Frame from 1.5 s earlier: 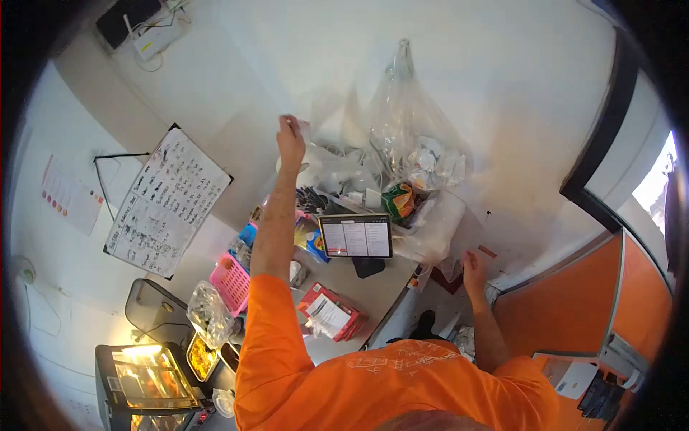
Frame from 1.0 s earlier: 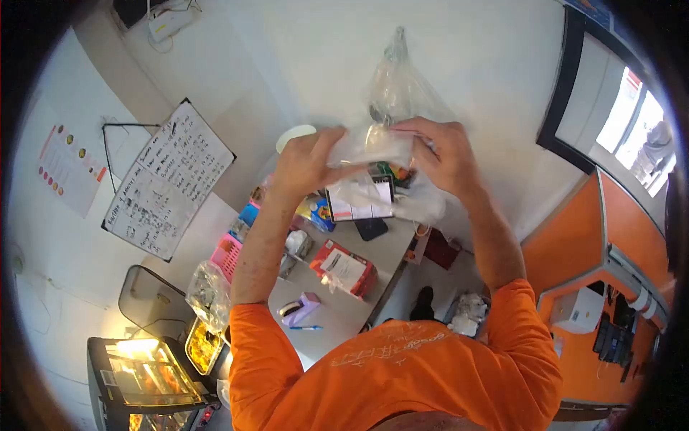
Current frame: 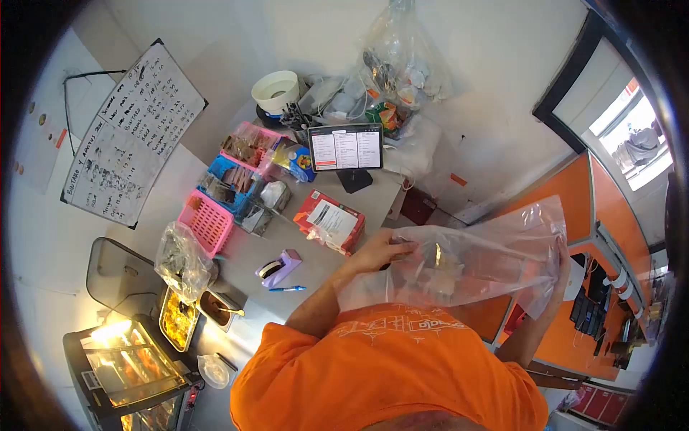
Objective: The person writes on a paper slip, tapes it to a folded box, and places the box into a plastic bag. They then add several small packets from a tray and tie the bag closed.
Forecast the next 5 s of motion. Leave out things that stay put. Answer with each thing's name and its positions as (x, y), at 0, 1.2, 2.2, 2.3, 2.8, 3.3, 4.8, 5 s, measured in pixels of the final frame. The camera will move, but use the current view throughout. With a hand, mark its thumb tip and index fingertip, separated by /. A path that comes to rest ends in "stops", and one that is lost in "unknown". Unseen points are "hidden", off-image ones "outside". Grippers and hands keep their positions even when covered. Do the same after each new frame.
clear plastic bag: (474, 259) (460, 261) (391, 333) (357, 355) (251, 419) (253, 378) (236, 383) (236, 383)
red box pack with paper slip: (329, 222) (329, 222) (329, 222) (329, 222) (329, 222) (329, 222) (262, 337) (253, 365)
left hand: (412, 244)/(415, 242) (433, 227)/(436, 216) (333, 348)/(329, 339) (297, 351)/(295, 344) (233, 426)/(236, 420) (256, 383)/(262, 378) (232, 327)/(245, 306) (233, 351)/(247, 340)
right hand: (560, 244)/(557, 235) (498, 262)/(502, 255) (439, 295)/(427, 294) (413, 314)/(406, 312) (298, 325)/(294, 327) (281, 362)/(263, 353) (288, 323)/(276, 327) (270, 354)/(262, 360)

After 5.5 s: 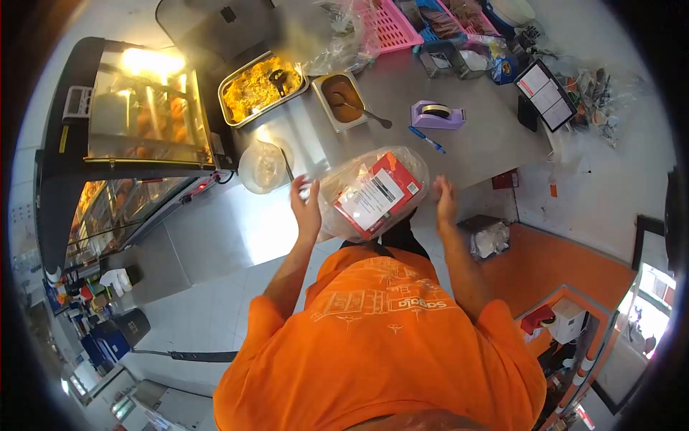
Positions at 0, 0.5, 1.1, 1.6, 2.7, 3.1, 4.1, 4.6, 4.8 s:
clear plastic bag: (371, 192) (370, 203) (404, 181) (371, 205) (428, 104) (317, 215) (401, 172) (388, 167) (382, 169)
red box pack with paper slip: (377, 194) (372, 205) (392, 211) (390, 203) (468, 131) (344, 205) (405, 175) (401, 175) (395, 178)
left hand: (317, 183)/(306, 176) (298, 238)/(302, 242) (376, 214)/(358, 183) (401, 205)/(391, 160) outside (295, 212)/(284, 210) (393, 183)/(390, 181) (393, 176)/(385, 177) (381, 186)/(378, 188)
right hand: (442, 177)/(437, 177) (452, 149)/(467, 155) (438, 213)/(438, 149) (360, 217)/(356, 191) (447, 127)/(442, 128) (432, 51)/(431, 52) (406, 160)/(401, 158) (405, 164)/(401, 162) (402, 165)/(400, 164)

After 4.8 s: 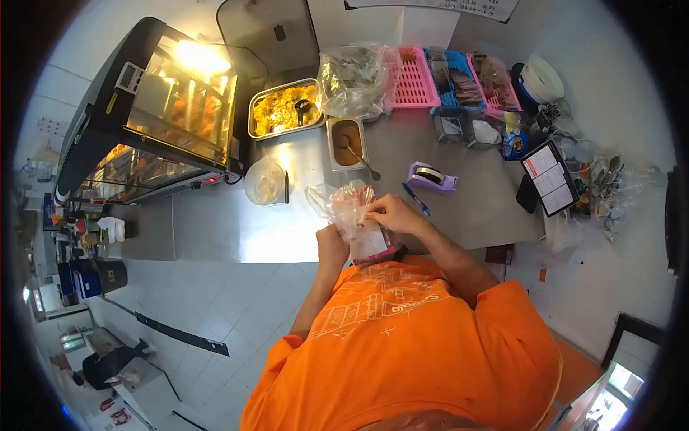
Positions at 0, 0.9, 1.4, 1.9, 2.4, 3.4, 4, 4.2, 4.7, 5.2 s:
clear plastic bag: (353, 215) (344, 218) (354, 213) (364, 212) (361, 204) stops
red box pack with paper slip: (363, 226) (363, 229) (370, 223) (373, 213) stops
left hand: (349, 230)/(346, 231) (354, 227)/(358, 233) (357, 221)/(359, 222) (364, 228)/(357, 222) (361, 221)/(347, 215) stops
right hand: (370, 217)/(370, 215) (362, 228)/(362, 229) (375, 226)/(374, 222) (424, 135)/(422, 131) (501, 89)/(501, 85) (504, 96)/(504, 90) (504, 98)/(507, 97) (501, 94)/(506, 91) (498, 100)/(496, 96) (499, 84)/(504, 83)

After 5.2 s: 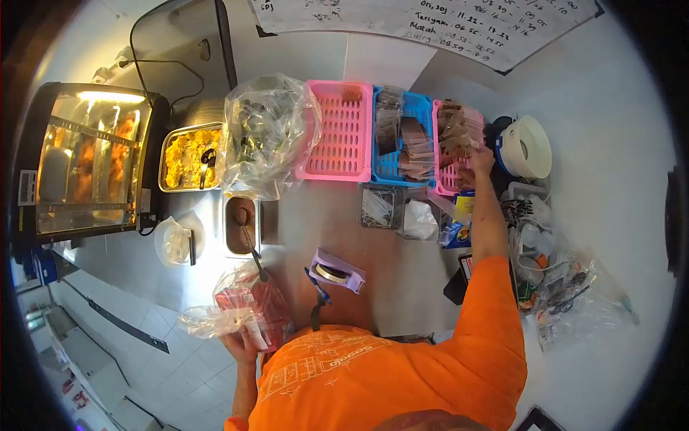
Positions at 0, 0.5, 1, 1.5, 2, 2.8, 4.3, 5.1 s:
red box pack with paper slip: (256, 310) (255, 311) (258, 307) (254, 293) stops
pair of sauce packets: hidden (461, 157) (487, 162) (186, 381) (108, 380) (56, 272) hidden hidden
open meal box with rice and chicken: hidden hidden hidden (66, 242) (66, 242) (66, 242) (70, 240) (132, 276)
open meal box with rice and chicken: hidden hidden hidden (58, 238) (58, 238) (58, 238) (64, 237) (112, 266)
left hand: (242, 327)/(229, 316) (243, 327)/(230, 316) (245, 325)/(233, 316) (212, 373)/(203, 365) (172, 379)/(168, 372) (134, 349)/(137, 348) (67, 238)/(68, 238) (119, 271)/(120, 270)
right hand: (467, 148)/(475, 146) (461, 159)/(467, 154) (506, 165)/(499, 161) (181, 385)/(182, 375) (98, 374)/(100, 372) (52, 269)/(54, 268) (117, 299)/(119, 298) (195, 345)/(204, 346)

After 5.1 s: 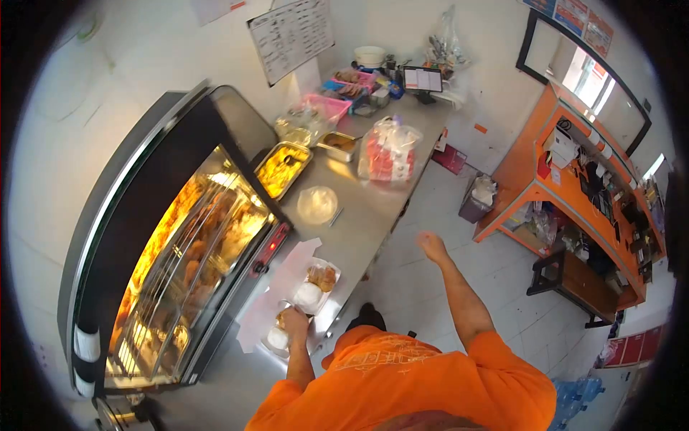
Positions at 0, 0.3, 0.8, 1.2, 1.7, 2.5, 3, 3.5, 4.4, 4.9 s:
clear plastic bag: (389, 151) (390, 152) (415, 135) (420, 102) (421, 94) stops
red box pack with paper slip: (388, 158) (385, 158) (409, 143) (419, 109) (419, 98) stops
open meal box with rice and chicken: (315, 284) (358, 225) (385, 181) (394, 159) stops
open meal box with rice and chicken: (283, 331) (324, 270) (355, 218) (369, 189) stops
small clear sauce pouch: hidden hidden hidden hidden hidden (373, 75) (372, 75) (370, 70) (411, 97) (405, 117)
left hand: (297, 305)/(296, 313) (343, 241)/(339, 251) (371, 192)/(366, 201) (387, 164)/(384, 175) (405, 195)/(406, 200) (404, 174)/(408, 179) (407, 175)/(412, 180) (414, 174)/(419, 179) (411, 93)/(410, 96) (409, 116)/(408, 118)
right hand: (417, 240)/(421, 235) (393, 147)/(410, 132) (423, 107)/(423, 112) (424, 86)/(422, 84) (368, 65)/(368, 64) (359, 65)/(358, 63) (373, 76)/(370, 73) (367, 65)/(364, 65) (411, 92)/(408, 89) (415, 109)/(411, 110)

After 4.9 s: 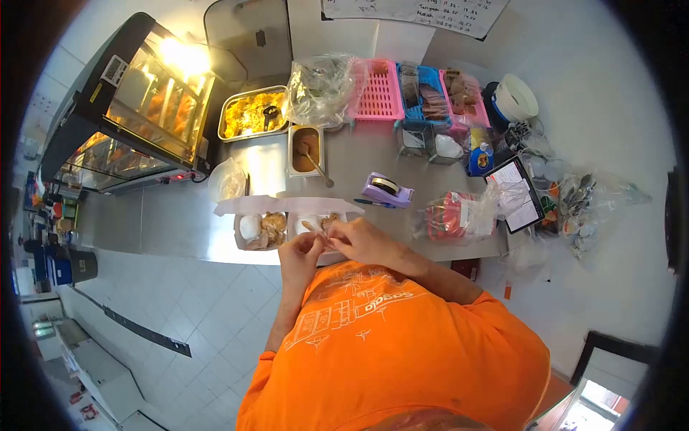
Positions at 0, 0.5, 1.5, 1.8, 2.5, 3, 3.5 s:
small clear sauce pouch: (321, 233) (317, 226) (476, 299) (584, 264) (506, 162) (505, 148) (485, 123)
left hand: (319, 240)/(324, 239) (313, 230)/(308, 239) (535, 281)/(496, 294) (600, 230)/(593, 239) (499, 163)/(499, 158) (499, 144)/(500, 141) (469, 118)/(467, 113)
right hand: (334, 244)/(336, 237) (322, 232)/(329, 233) (461, 201)/(455, 212) (541, 205)/(534, 202) (526, 163)/(528, 156) (518, 144)/(518, 139) (502, 117)/(499, 114)

